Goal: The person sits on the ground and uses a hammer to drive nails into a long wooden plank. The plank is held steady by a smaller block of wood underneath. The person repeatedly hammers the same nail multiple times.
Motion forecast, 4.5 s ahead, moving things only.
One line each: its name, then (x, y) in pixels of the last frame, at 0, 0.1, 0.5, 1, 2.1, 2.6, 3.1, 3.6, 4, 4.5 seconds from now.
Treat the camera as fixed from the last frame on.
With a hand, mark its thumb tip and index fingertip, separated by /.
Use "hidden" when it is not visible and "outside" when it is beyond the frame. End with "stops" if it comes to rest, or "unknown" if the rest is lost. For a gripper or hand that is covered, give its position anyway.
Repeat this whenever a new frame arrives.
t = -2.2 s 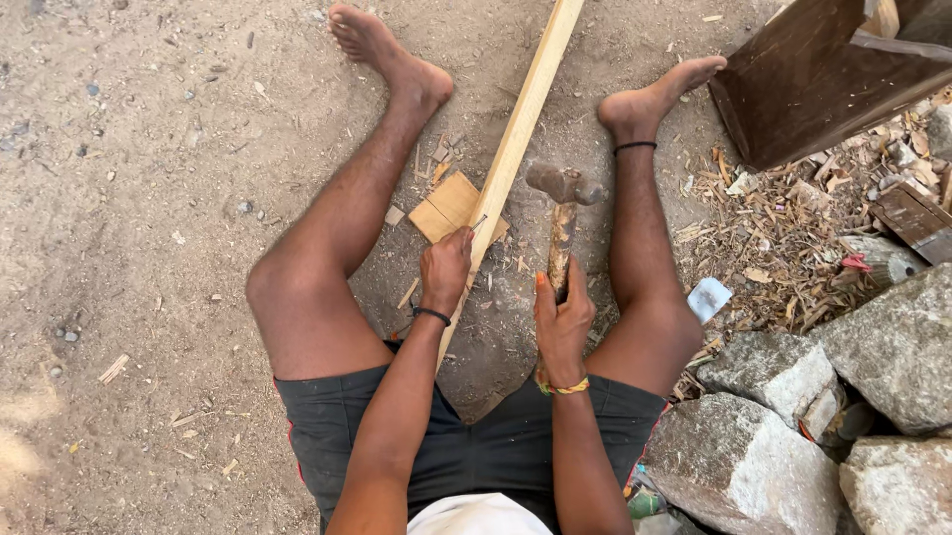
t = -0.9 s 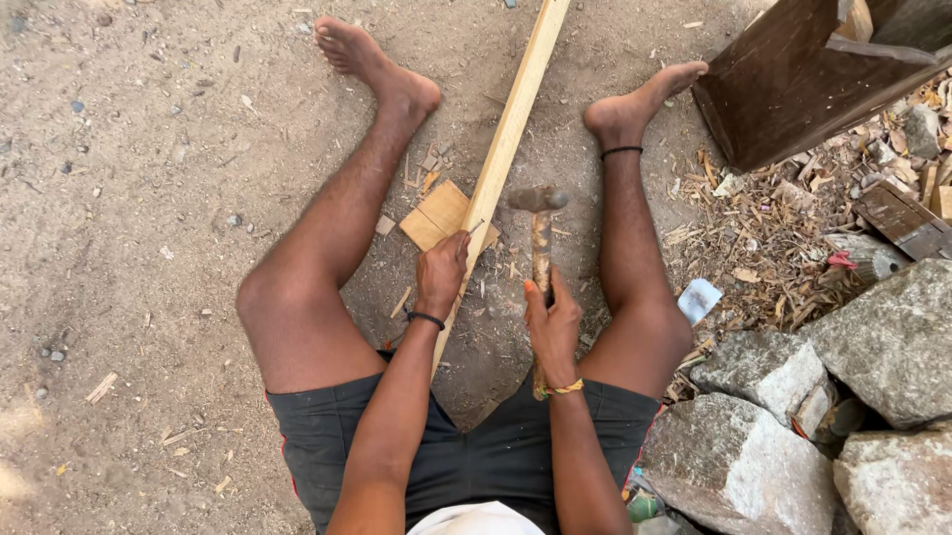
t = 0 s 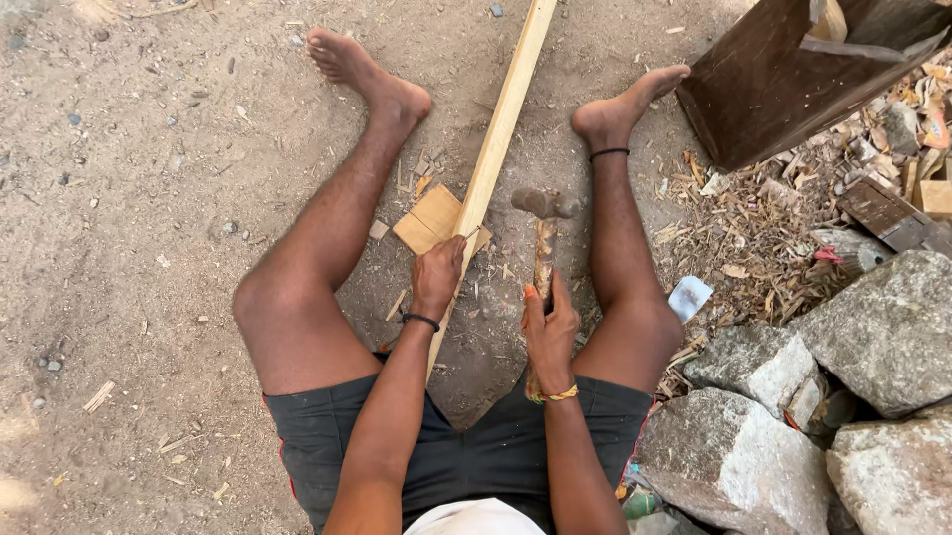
hammer with wooden handle: (544, 256) (536, 250) (529, 263) (502, 266) (533, 258) (525, 267) (497, 268) (496, 269) (535, 258) (519, 271)
right hand: (528, 290)/(545, 270) (523, 285)/(546, 265) (522, 298)/(536, 281) (505, 297)/(523, 277) (521, 294)/(540, 272) (516, 300)/(533, 282) (496, 303)/(514, 281) (497, 297)/(519, 274) (521, 296)/(540, 272) (511, 303)/(530, 281)

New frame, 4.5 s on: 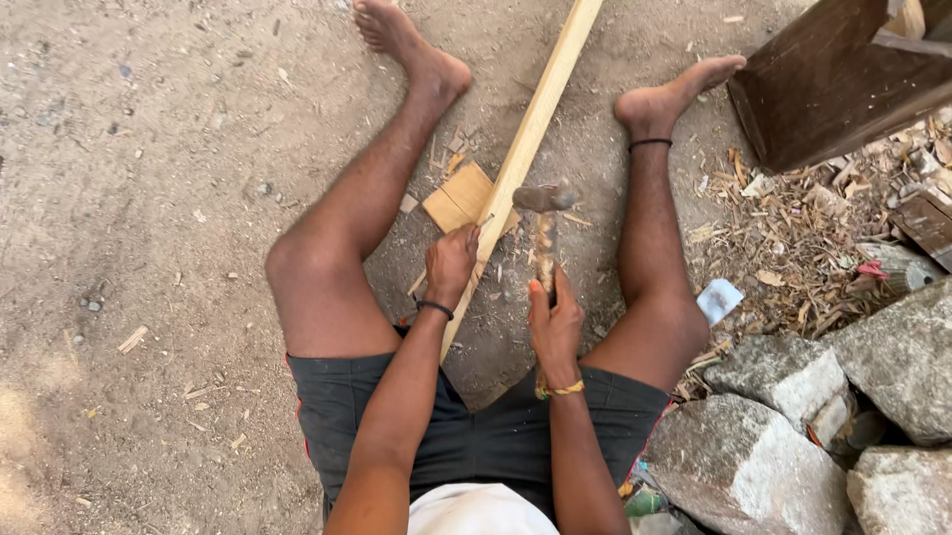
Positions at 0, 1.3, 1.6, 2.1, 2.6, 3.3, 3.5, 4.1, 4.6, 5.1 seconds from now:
hammer with wooden handle: (544, 250) (551, 235) (525, 236) (546, 230) (552, 233) (567, 228) (547, 234) (571, 228) (568, 239) (535, 241)
right hand: (534, 282)/(554, 261) (541, 272)/(560, 249) (521, 267)/(539, 248) (536, 264)/(553, 244) (539, 267)/(556, 250) (550, 268)/(567, 246) (537, 266)/(560, 245) (553, 269)/(572, 246) (554, 271)/(560, 255) (532, 273)/(539, 266)

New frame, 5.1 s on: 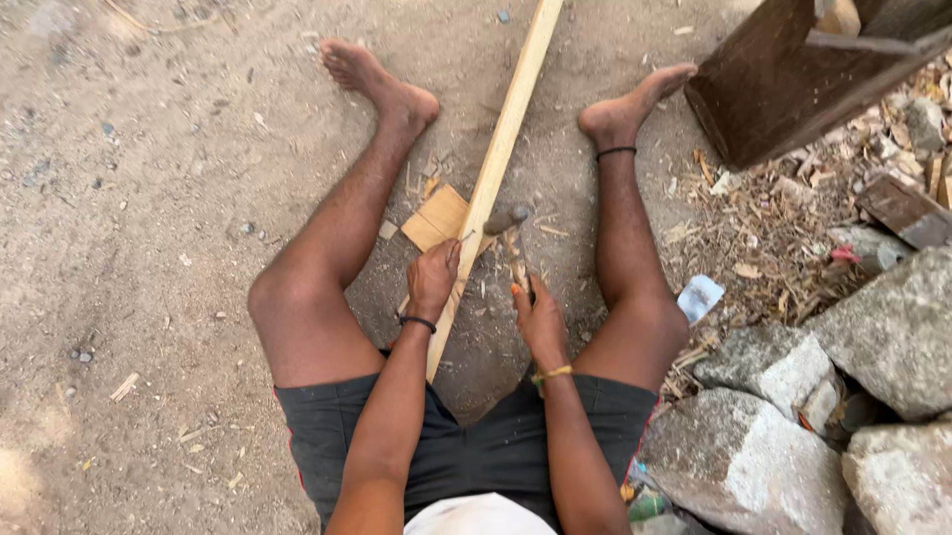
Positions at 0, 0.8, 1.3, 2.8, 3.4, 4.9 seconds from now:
hammer with wooden handle: (516, 259) (525, 287) (569, 255) (557, 263) (546, 268) (556, 266)
right hand: (515, 289)/(523, 282) (510, 282)/(514, 287) (543, 273)/(568, 254) (530, 285)/(561, 261) (526, 289)/(548, 269) (537, 292)/(565, 268)

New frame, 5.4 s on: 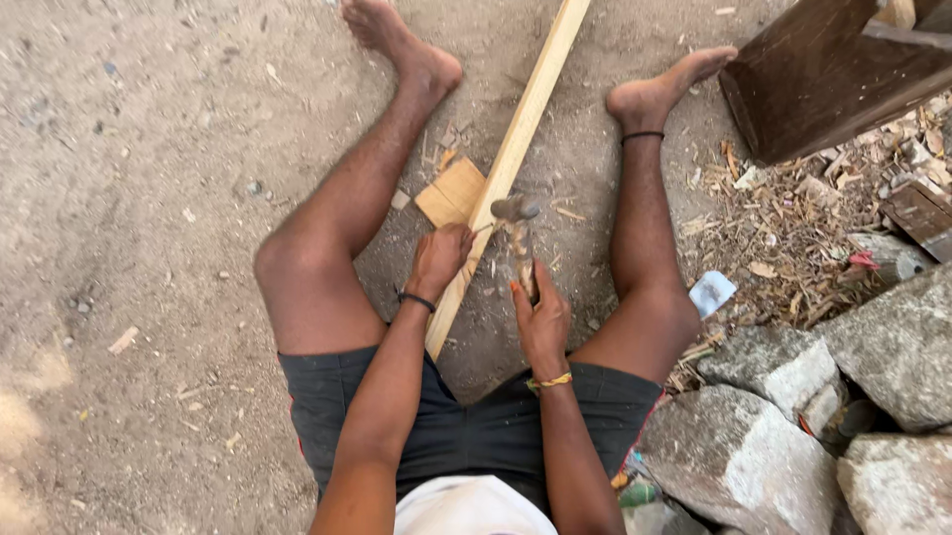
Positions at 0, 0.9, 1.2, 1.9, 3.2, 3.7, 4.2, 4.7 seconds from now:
hammer with wooden handle: (522, 254) (562, 259) (519, 264) (518, 258) (551, 251) (552, 259) (543, 265) (531, 262)
long wooden plank: (509, 160) (507, 170) (510, 169) (508, 169) (507, 171) (506, 170) (503, 179) (506, 178)
right hand: (515, 285)/(540, 261) (545, 290)/(571, 263) (513, 289)/(531, 262) (512, 289)/(535, 260) (536, 285)/(564, 259) (536, 284)/(552, 265) (528, 294)/(551, 267) (515, 289)/(534, 263)

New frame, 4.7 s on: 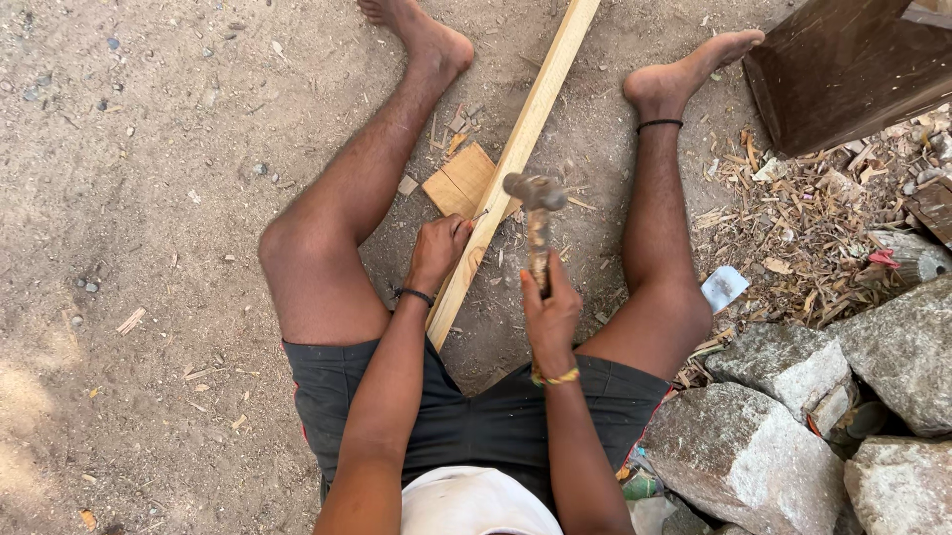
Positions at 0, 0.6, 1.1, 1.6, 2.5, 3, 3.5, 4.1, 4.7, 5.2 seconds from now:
hammer with wooden handle: (538, 245) (558, 241) (543, 248) (516, 254) (552, 253) (523, 248) (581, 252) (568, 254) (533, 272) (525, 250)
right hand: (521, 272)/(542, 246) (538, 271)/(565, 242) (532, 273)/(556, 248) (512, 280)/(531, 253) (538, 277)/(551, 254) (525, 276)/(540, 254) (560, 278)/(581, 251) (554, 276)/(573, 251) (529, 303)/(541, 285) (519, 279)/(536, 256)

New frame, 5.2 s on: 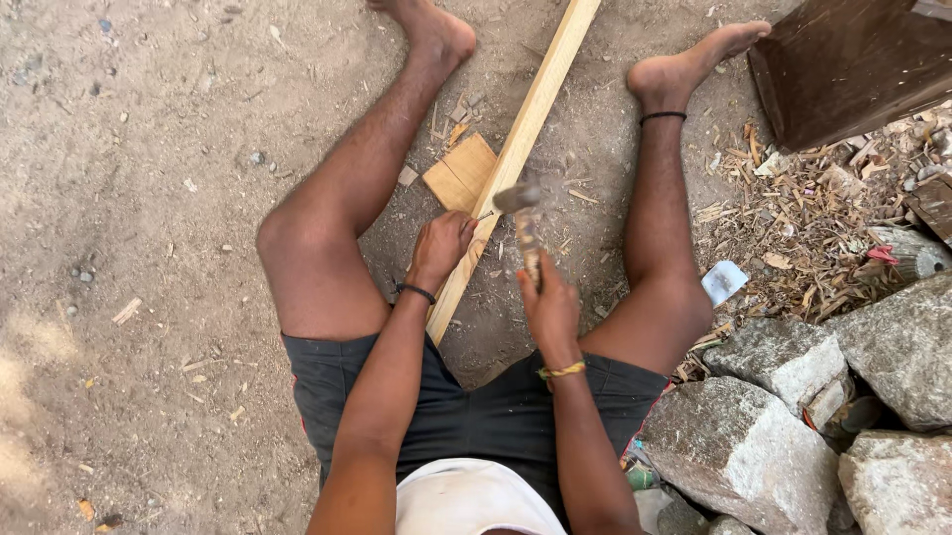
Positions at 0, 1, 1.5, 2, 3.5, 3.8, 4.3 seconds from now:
hammer with wooden handle: (528, 245) (532, 267) (531, 244) (568, 250) (572, 245) (523, 244) (564, 260)
long wooden plank: (513, 155) (512, 153) (512, 155) (514, 153) (515, 150) (517, 150) (523, 136)
right hand: (522, 274)/(539, 251) (530, 298)/(542, 282) (523, 272)/(539, 250) (554, 276)/(569, 253) (559, 271)/(580, 246) (523, 269)/(541, 246) (557, 267)/(556, 264)

